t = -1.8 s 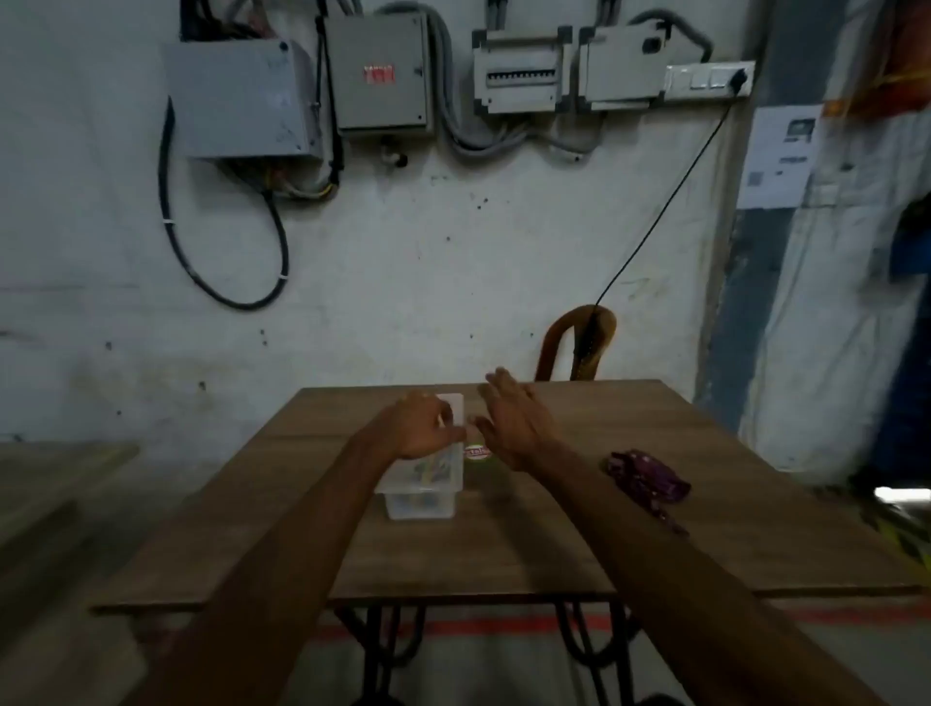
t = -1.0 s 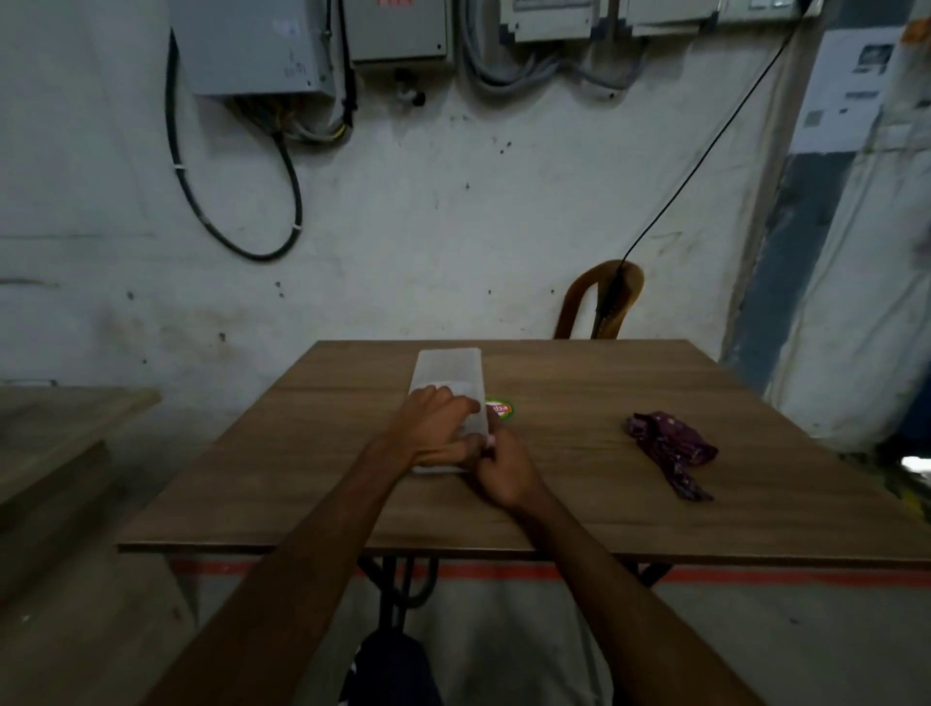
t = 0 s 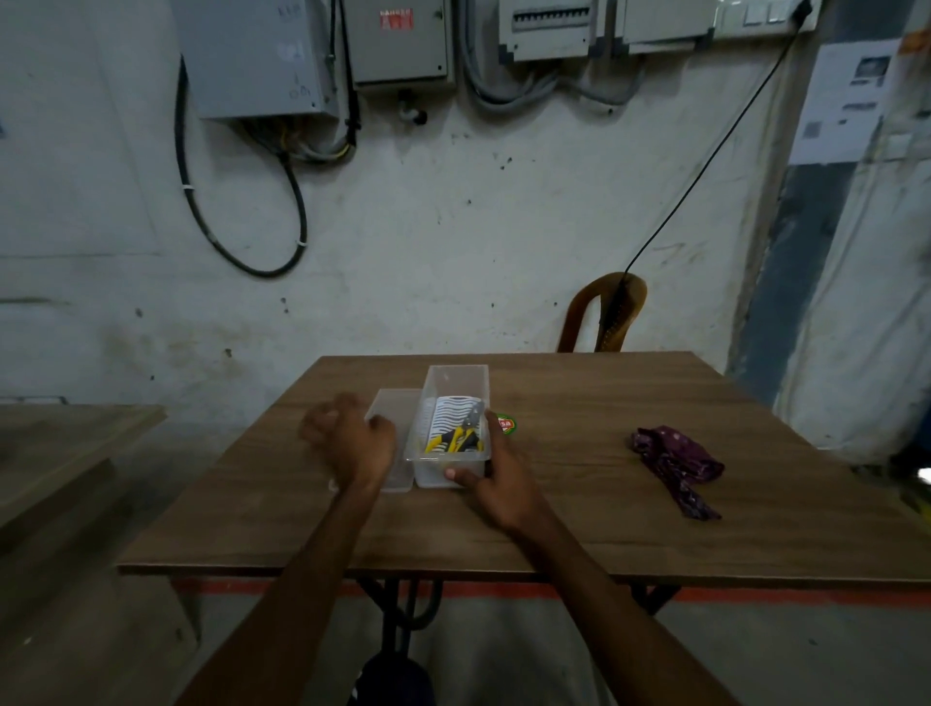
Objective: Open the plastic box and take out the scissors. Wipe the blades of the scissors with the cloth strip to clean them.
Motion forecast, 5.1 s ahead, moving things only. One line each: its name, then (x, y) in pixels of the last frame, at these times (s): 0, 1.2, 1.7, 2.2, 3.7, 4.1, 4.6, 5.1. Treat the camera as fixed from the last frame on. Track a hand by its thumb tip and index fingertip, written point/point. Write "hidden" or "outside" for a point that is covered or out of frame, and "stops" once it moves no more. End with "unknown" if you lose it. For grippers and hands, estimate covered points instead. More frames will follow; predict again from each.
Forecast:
clear plastic box with hinged lid: (451, 426) (394, 421) stops
yellow and grey scissors: (457, 437) (465, 326) (511, 351) (518, 353) (527, 359) (517, 373) (506, 374) (503, 375)
maroon patterned cloth strip: (676, 463) (676, 463) (676, 463) (676, 463) (676, 463) (676, 463) (645, 438) (630, 430)
left hand: (374, 422)/(362, 406) (470, 344)/(470, 340) (510, 379)/(515, 355) (514, 366)/(527, 358) (439, 331)/(468, 348) (446, 349)/(458, 362) (440, 350)/(449, 363) (441, 352)/(450, 364)
right hand: (441, 469)/(480, 410) (482, 406)/(466, 397) (515, 366)/(518, 348) (507, 379)/(514, 354) (527, 372)/(524, 381) (527, 386)/(520, 396) (634, 427)/(649, 432) (632, 414)/(622, 416)

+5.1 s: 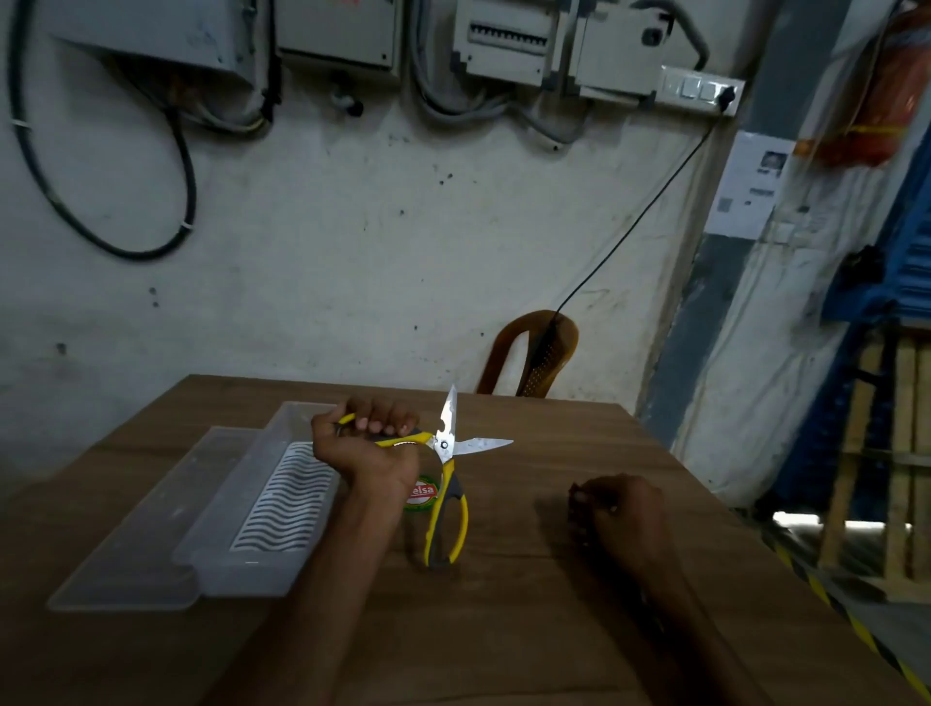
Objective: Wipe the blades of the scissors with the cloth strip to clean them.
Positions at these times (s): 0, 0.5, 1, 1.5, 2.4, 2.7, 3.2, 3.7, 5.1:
yellow and grey scissors: (439, 450) (448, 460) (444, 455) (460, 463) (457, 462) (451, 461) (449, 463) (447, 460) (476, 473)
maroon patterned cloth strip: (582, 517) (464, 513) (532, 496) (483, 511) (529, 506) (465, 519) (528, 502) (496, 513) (501, 521)
left hand: (355, 406)/(366, 424) (368, 416)/(378, 434) (355, 413)/(371, 430) (374, 423)/(387, 437) (368, 422)/(383, 437) (363, 422)/(378, 437) (362, 423)/(374, 439) (361, 429)/(373, 443) (396, 433)/(405, 448)
right hand: (584, 496)/(573, 498) (473, 459)/(469, 445) (545, 444)/(544, 429) (504, 453)/(501, 442) (554, 446)/(554, 436) (479, 465)/(475, 448) (561, 447)/(553, 437) (493, 476)/(475, 457) (512, 486)/(539, 461)

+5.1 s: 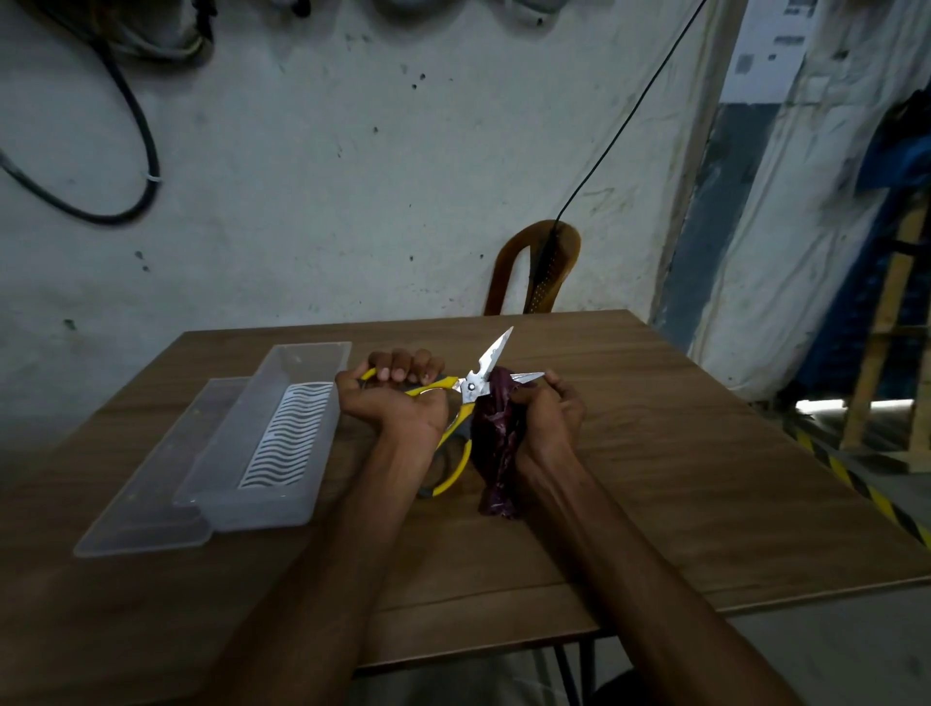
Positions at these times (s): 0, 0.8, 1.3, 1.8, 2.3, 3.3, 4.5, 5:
yellow and grey scissors: (465, 392) (430, 380) (445, 387) (462, 392) (445, 389) (429, 383) (431, 390) (432, 392)
maroon patterned cloth strip: (498, 435) (497, 422) (469, 437) (488, 437) (536, 420) (494, 401) (475, 372) (493, 347)
left hand: (377, 360)/(388, 374) (334, 359)/(348, 371) (350, 361)/(368, 371) (373, 356)/(386, 370) (352, 356)/(367, 369) (334, 354)/(351, 367) (338, 359)/(355, 371) (339, 360)/(355, 373)
right hand: (507, 400)/(536, 373) (522, 375)/(506, 375) (461, 388)/(449, 390) (476, 382)/(509, 366) (559, 362)/(568, 368) (509, 339)/(481, 347) (459, 364)/(451, 355) (494, 290)/(487, 284)

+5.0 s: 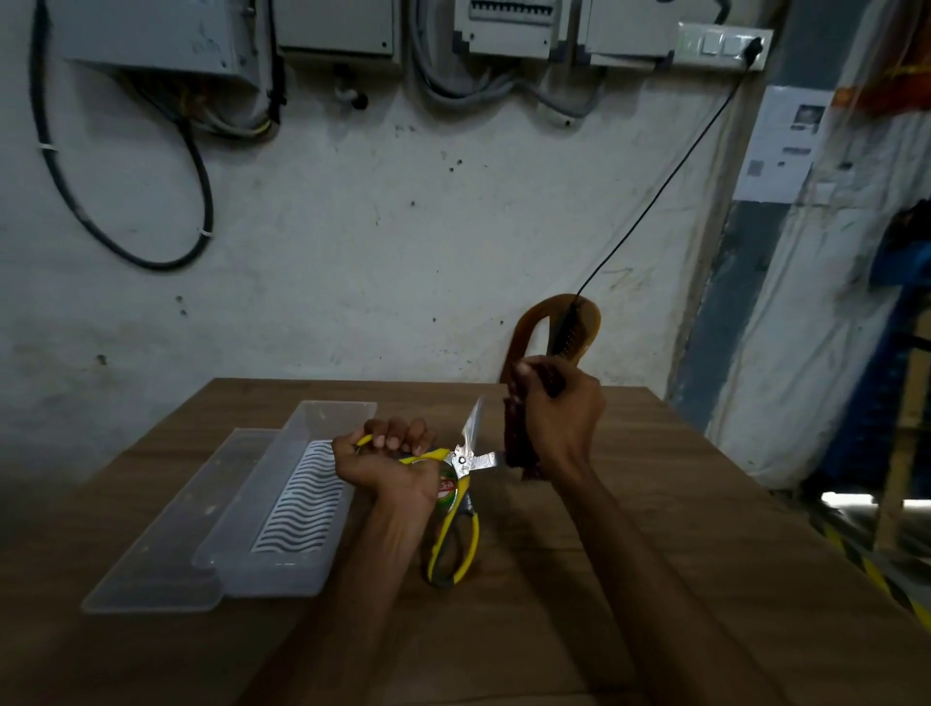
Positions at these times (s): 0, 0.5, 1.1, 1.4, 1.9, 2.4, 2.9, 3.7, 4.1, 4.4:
yellow and grey scissors: (458, 464) (461, 465) (468, 468) (477, 474) (485, 486) (490, 492) (476, 502) (476, 513) (464, 488) (465, 501)
maroon patterned cloth strip: (521, 424) (537, 416) (517, 470) (525, 468) (531, 480) (553, 469) (559, 439) (540, 488) (531, 473) (542, 481)
left hand: (371, 426)/(385, 439) (376, 424)/(388, 439) (391, 415)/(397, 432) (402, 413)/(408, 433) (418, 412)/(421, 435) (424, 411)/(426, 437) (437, 405)/(436, 432) (442, 414)/(437, 436) (405, 412)/(404, 433) (413, 417)/(416, 441)
right hand: (525, 368)/(519, 362) (547, 358)/(545, 358) (538, 434)/(514, 428) (526, 456)/(516, 421) (510, 450)/(504, 450) (557, 416)/(548, 410) (547, 399)/(537, 381) (509, 483)/(503, 480) (517, 472)/(513, 437) (523, 476)/(513, 457)

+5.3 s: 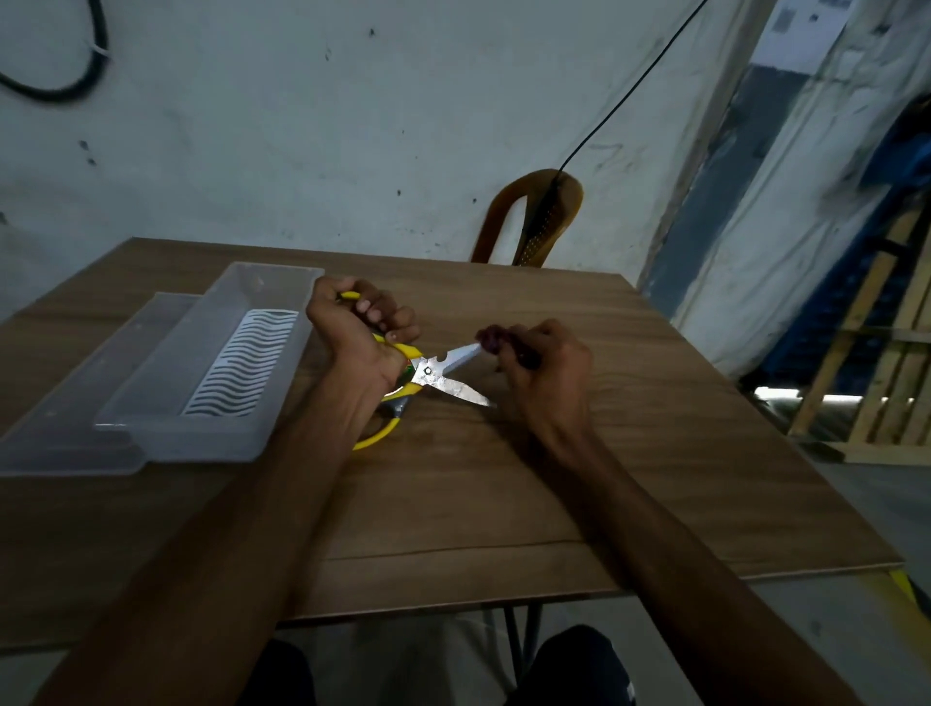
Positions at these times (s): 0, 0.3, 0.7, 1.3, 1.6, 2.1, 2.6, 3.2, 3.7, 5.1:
yellow and grey scissors: (423, 373) (417, 370) (415, 367) (415, 366) (421, 364) (416, 350) (418, 353) (408, 364) (409, 363) (399, 364)
maroon patterned cloth strip: (508, 346) (450, 370) (448, 366) (431, 364) (517, 330) (527, 351) (485, 347) (424, 371) (451, 371) (434, 384)
left hand: (362, 285)/(362, 310) (357, 283)/(358, 308) (352, 280)/(354, 305) (352, 280)/(354, 308) (348, 285)/(354, 310) (323, 294)/(336, 313) (328, 293)/(340, 311) (337, 297)/(347, 318) (335, 299)/(346, 317) (330, 295)/(341, 315)
right hand: (505, 341)/(503, 322) (458, 370)/(446, 349) (464, 361)/(459, 336) (452, 359)/(446, 339) (520, 328)/(525, 301) (529, 346)/(519, 330) (485, 341)/(473, 324) (432, 376)/(414, 359) (439, 361)/(432, 341) (421, 379)/(407, 351)

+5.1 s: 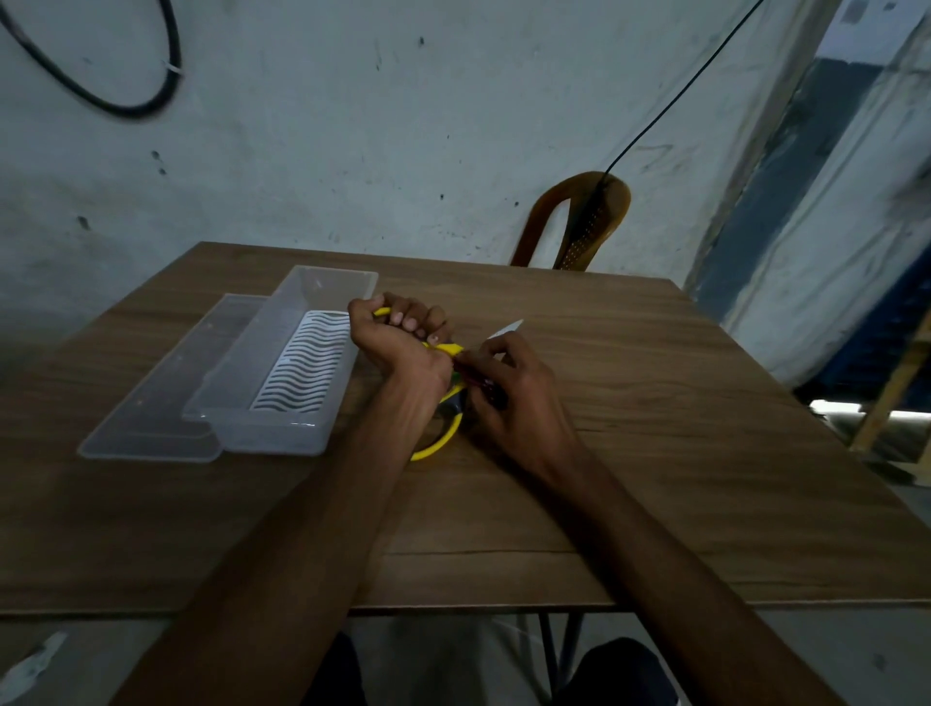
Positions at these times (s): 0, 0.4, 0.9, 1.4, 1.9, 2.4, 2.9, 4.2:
yellow and grey scissors: (452, 367) (458, 351) (469, 353) (460, 354) (466, 356) (469, 358) (473, 352) (475, 350)
maroon patterned cloth strip: (486, 387) (502, 387) (505, 367) (490, 380) (498, 359) (510, 367) (525, 362) (535, 361)
right hand: (474, 382)/(460, 354) (481, 390)/(483, 375) (499, 363)/(495, 336) (476, 378)/(470, 355) (477, 367)/(475, 356) (497, 365)/(488, 344) (512, 354)/(501, 334) (521, 335)/(513, 310)

